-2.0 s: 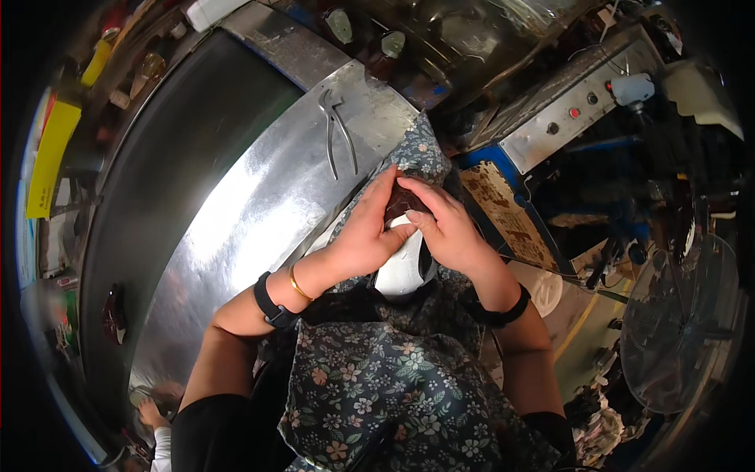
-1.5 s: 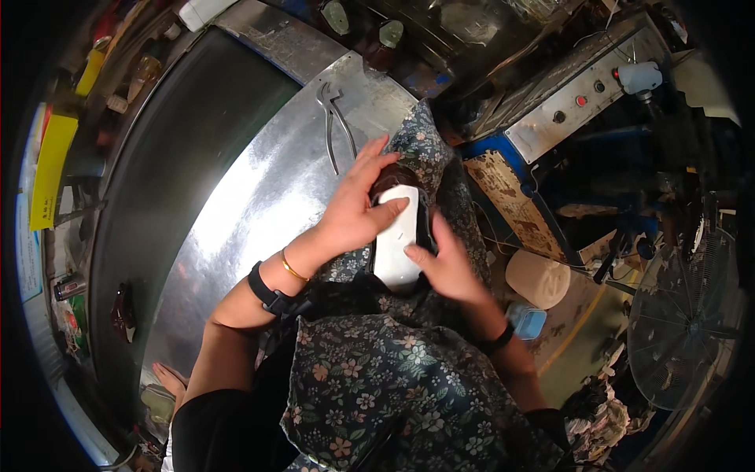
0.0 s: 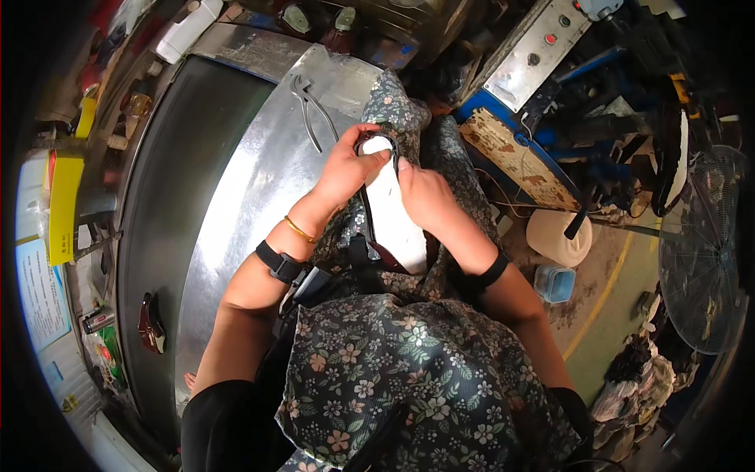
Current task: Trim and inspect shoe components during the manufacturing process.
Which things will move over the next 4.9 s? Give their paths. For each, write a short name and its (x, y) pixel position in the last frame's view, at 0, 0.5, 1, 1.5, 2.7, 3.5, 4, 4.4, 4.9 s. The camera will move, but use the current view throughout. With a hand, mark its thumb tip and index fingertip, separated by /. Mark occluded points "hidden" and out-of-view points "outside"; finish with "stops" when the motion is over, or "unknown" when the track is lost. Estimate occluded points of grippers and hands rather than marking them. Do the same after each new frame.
burgundy patent loafer with white insole: (389, 206) (387, 198) (374, 198) (359, 200) (316, 247) (305, 239) (322, 198) (297, 212) (284, 235)
left hand: (389, 152)/(384, 129) (391, 169)/(361, 141) (347, 227)/(342, 183) (360, 141)/(341, 142) (352, 278)/(320, 167) (322, 293)/(291, 172) (348, 229)/(294, 161) (273, 202)/(287, 133) (272, 169)/(294, 176)
right hand: (400, 162)/(399, 175) (403, 177)/(402, 156) (388, 183)/(394, 159) (371, 176)/(388, 155) (338, 313)/(314, 194) (339, 315)/(295, 185) (331, 227)/(296, 163) (320, 236)/(279, 169) (320, 123)/(333, 117)

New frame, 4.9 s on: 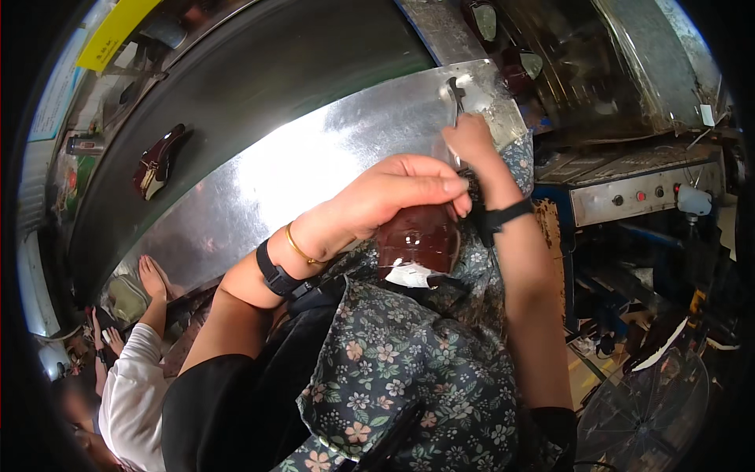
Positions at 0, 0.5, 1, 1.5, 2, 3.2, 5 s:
burgundy patent loafer with white insole: (418, 245) (447, 228) (458, 233) (465, 234) (462, 229) (300, 171) (292, 162)
burgundy patent loafer with white insole: (657, 343) (657, 343) (657, 343) (657, 343) (657, 343) (675, 305) (494, 221)
steel lasting pliers: (457, 104) (489, 274) (496, 248) (504, 250) (505, 245) (447, 121) (447, 121)
left hand: (452, 180)/(465, 202) (481, 158)/(485, 177) (494, 170)/(497, 184) (507, 183)/(509, 196) (504, 185)/(501, 178) (315, 155)/(303, 107) (494, 224)/(509, 174)
right hand: (448, 129)/(459, 130) (490, 315)/(474, 297) (477, 276)/(476, 271) (485, 281)/(493, 286) (490, 286)/(490, 282) (652, 302)/(671, 304) (500, 215)/(514, 184)

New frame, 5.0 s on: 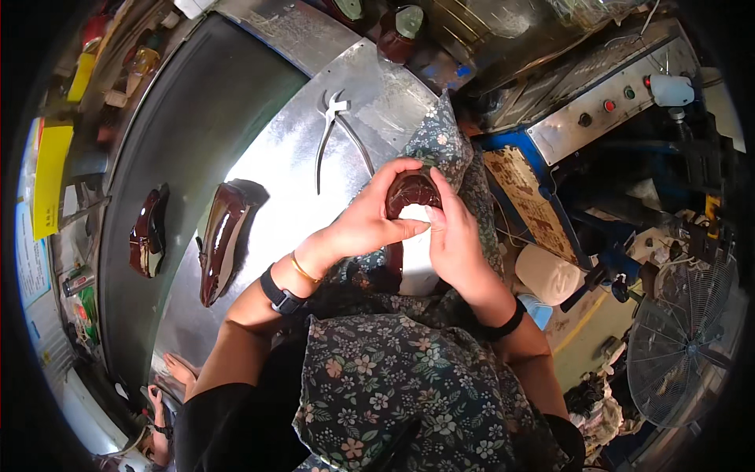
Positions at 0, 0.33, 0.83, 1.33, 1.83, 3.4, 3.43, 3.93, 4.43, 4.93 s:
burgundy patent loafer with white insole: (224, 240) (224, 240) (224, 240) (224, 240) (224, 240) (709, 318) (710, 322) (710, 319) (718, 332) (699, 332)
burgundy patent loafer with white insole: (413, 230) (410, 230) (416, 251) (416, 296) (486, 305) (426, 52) stops
burgundy patent loafer with white insole: (149, 231) (149, 231) (149, 231) (149, 231) (149, 231) (149, 231) (149, 231) (149, 231) (149, 231) (160, 187)
left hand: (421, 228)/(421, 163) (415, 229)/(417, 159) (418, 257)/(411, 181) unknown
right hand: (427, 214)/(433, 170) (422, 218)/(425, 171) (433, 242)/(430, 191) (434, 349)/(440, 255) (491, 320)/(467, 244) (661, 276)/(684, 262) (670, 273)/(691, 262) (673, 253)/(689, 245) (663, 246)/(687, 245) (698, 219)/(710, 215)

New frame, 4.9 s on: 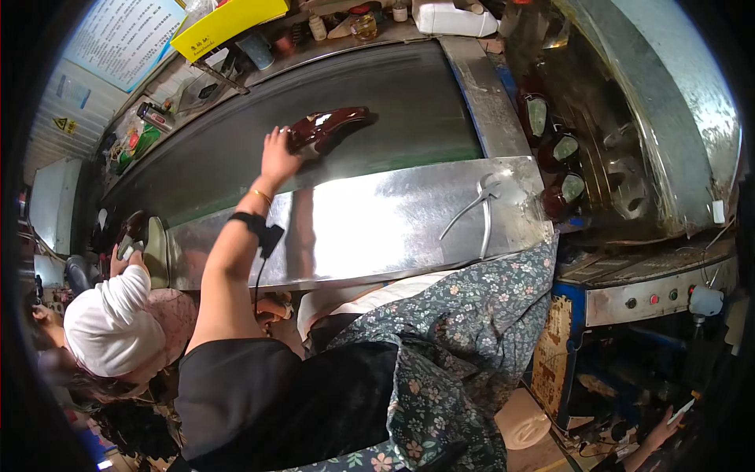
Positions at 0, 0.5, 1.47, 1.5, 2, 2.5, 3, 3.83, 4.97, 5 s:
burgundy patent loafer with white insole: (324, 130) (384, 122) (578, 397) (578, 397) (531, 356) (518, 350) (535, 358) (514, 339) (520, 403) (515, 406)
steel lasting pliers: (475, 212) (475, 212) (475, 212) (475, 212) (475, 212) (475, 212) (475, 212) (475, 212) (484, 199) (484, 198)
left hand: (302, 155)/(285, 127) (372, 132)/(395, 111) (542, 324)/(534, 340) (542, 323)/(534, 340) (528, 311)/(545, 291) (506, 308)/(517, 284) (511, 311)/(524, 289) (498, 260)/(489, 258) (483, 277)/(490, 296) (481, 281)/(489, 301)
right hand: (671, 411)/(682, 411) (535, 315)/(541, 304) (487, 373)/(531, 344) (487, 373)/(531, 344) (488, 333)/(501, 320) (498, 323)/(471, 325) (497, 349)/(480, 335) (498, 306)/(510, 289) (462, 210)/(484, 209) (457, 210)/(481, 207)

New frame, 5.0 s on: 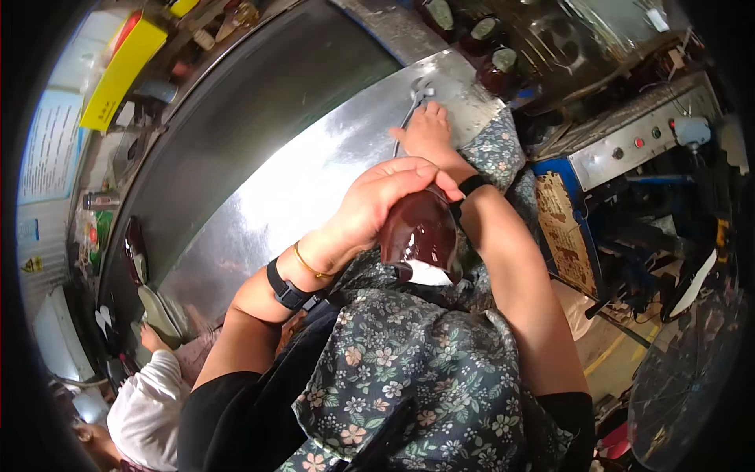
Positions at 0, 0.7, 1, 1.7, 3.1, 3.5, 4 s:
burgundy patent loafer with white insole: (420, 236) (438, 235) (442, 220) (453, 214) (441, 301) (437, 219) (443, 213)
steel lasting pliers: (415, 104) (575, 237) (468, 261) (478, 221) (422, 123) (422, 123) (540, 87)
left hand: (426, 167)/(448, 186) (471, 189)/(489, 180) (472, 160)/(486, 161) (481, 157)/(493, 162) (449, 270)/(486, 236) (431, 165)/(461, 164) (457, 146)/(464, 158)
right hand: (396, 128)/(419, 115) (556, 261)/(543, 258) (474, 300)/(464, 292) (465, 253)/(480, 250) (432, 298)/(435, 241) (470, 119)/(465, 120) (519, 131)/(505, 143)

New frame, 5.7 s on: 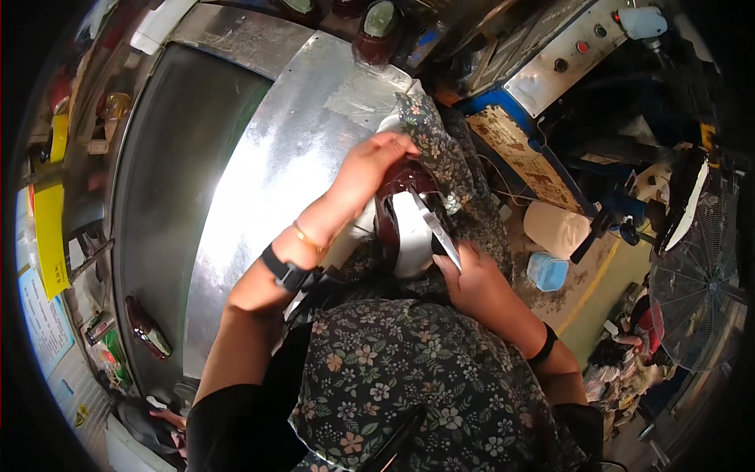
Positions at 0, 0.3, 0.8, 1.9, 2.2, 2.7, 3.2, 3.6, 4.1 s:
burgundy patent loafer with white insole: (408, 218) (401, 214) (395, 211) (341, 253) (336, 258) (322, 275) (371, 229) (376, 241) (369, 254)
steel lasting pliers: (435, 228) (443, 261) (377, 74) (275, 171) (275, 171) (332, 93) (442, 247) (383, 274) (374, 286)
left hand: (411, 150)/(421, 158) (409, 166)/(410, 147) (404, 212)/(389, 139) (295, 323)/(303, 222) (297, 294)/(301, 224) (301, 202)/(339, 218) (382, 151)/(399, 172) (380, 161)/(399, 180) (382, 188)/(402, 197)
right hand: (438, 262)/(452, 258) (453, 279)/(453, 267) (389, 102)/(397, 92) (373, 278)/(380, 206) (362, 279)/(362, 212) (348, 111)/(361, 93) (520, 307)/(535, 290) (490, 290)/(511, 290) (482, 298)/(503, 290)

